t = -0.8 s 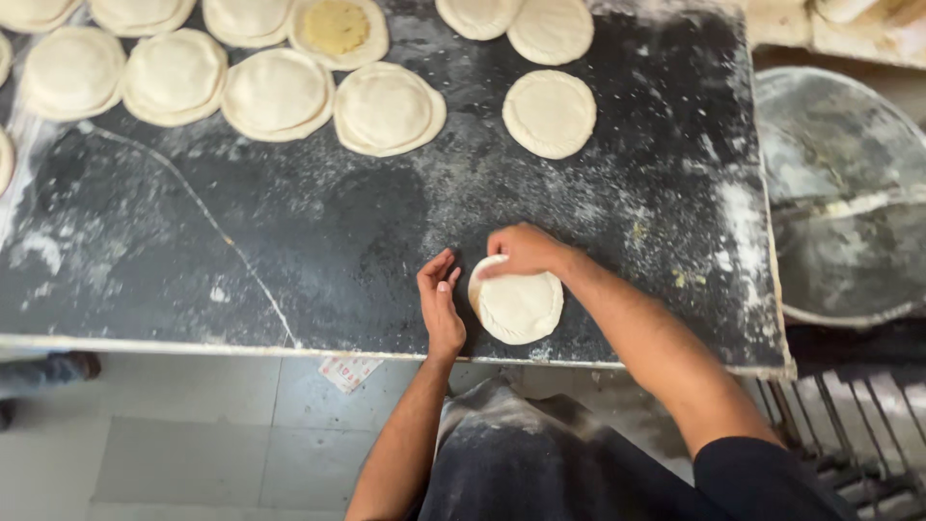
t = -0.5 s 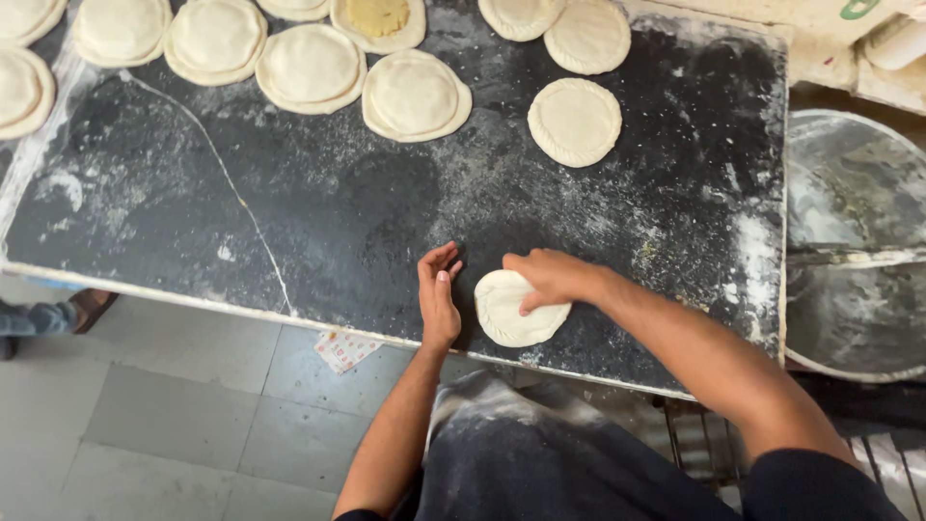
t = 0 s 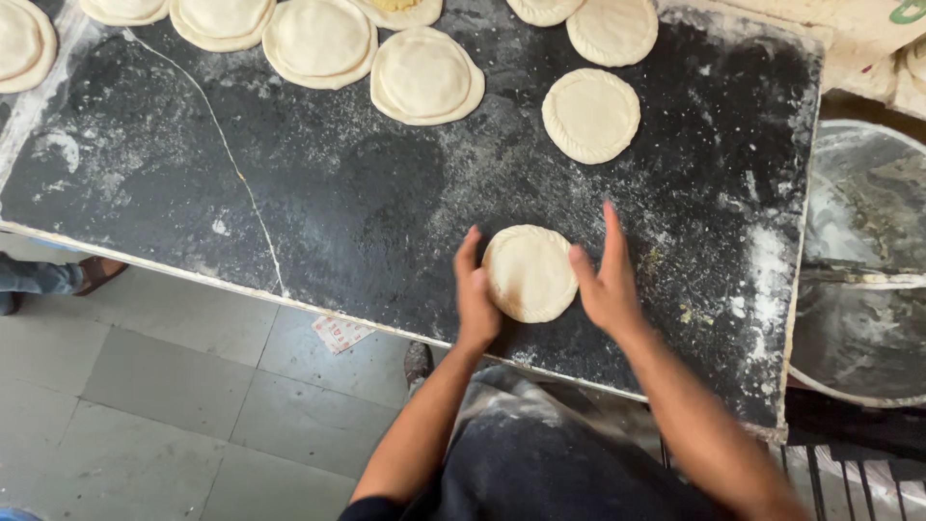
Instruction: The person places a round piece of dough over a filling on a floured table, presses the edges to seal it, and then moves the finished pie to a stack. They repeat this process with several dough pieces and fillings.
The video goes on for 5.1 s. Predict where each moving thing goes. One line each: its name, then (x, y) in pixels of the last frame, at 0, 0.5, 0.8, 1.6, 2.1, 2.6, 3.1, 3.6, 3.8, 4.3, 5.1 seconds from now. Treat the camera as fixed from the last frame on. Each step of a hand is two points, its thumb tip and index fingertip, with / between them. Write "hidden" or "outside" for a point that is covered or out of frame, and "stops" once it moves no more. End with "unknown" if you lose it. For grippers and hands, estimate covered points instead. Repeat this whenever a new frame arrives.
flat crimped dough pie: (531, 274) (539, 280) (539, 281) (544, 286) (545, 289) (534, 294) (525, 286) (528, 295) (535, 299) (555, 147) (546, 74)
domed filled dough pie: (425, 77) (425, 77) (425, 77) (425, 77) (425, 77) (425, 77) (425, 77) (425, 77) (425, 77) (425, 77) (444, 78)
left hand: (479, 271)/(473, 233) (478, 245)/(476, 212) (487, 240)/(491, 209) (511, 239)/(524, 204) (522, 258)/(538, 227) (557, 296)/(555, 236) (553, 289)/(553, 244) (423, 288)/(431, 267) (376, 293)/(387, 275) (394, 203)/(399, 192) (430, 110)/(418, 109)
right hand: (563, 250)/(605, 199) (503, 228)/(511, 182) (509, 244)/(525, 200) (501, 306)/(522, 253) (487, 332)/(503, 284) (602, 286)/(604, 263) (578, 272)/(584, 254) (514, 286)/(528, 260) (519, 294)/(532, 257) (560, 125)/(583, 96) (450, 60)/(461, 45)

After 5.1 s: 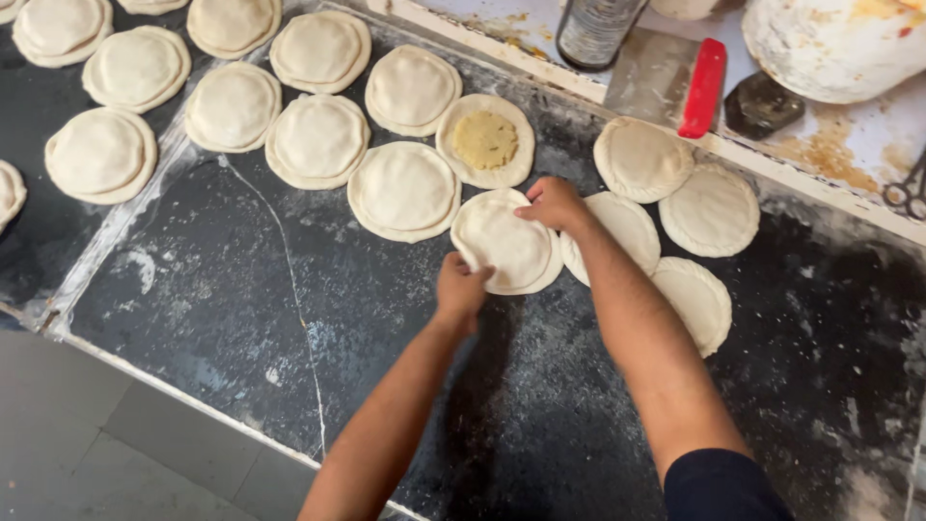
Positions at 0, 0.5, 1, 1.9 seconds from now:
domed filled dough pie: (506, 242) (520, 327) (523, 489) (532, 512)
left hand: (487, 268)/(476, 261) (482, 360)/(474, 334) (483, 474)/(481, 437) (490, 457)/(488, 449)
right hand: (516, 213)/(529, 198) (560, 325)/(571, 293) (587, 486)/(605, 463) (507, 472)/(524, 435)

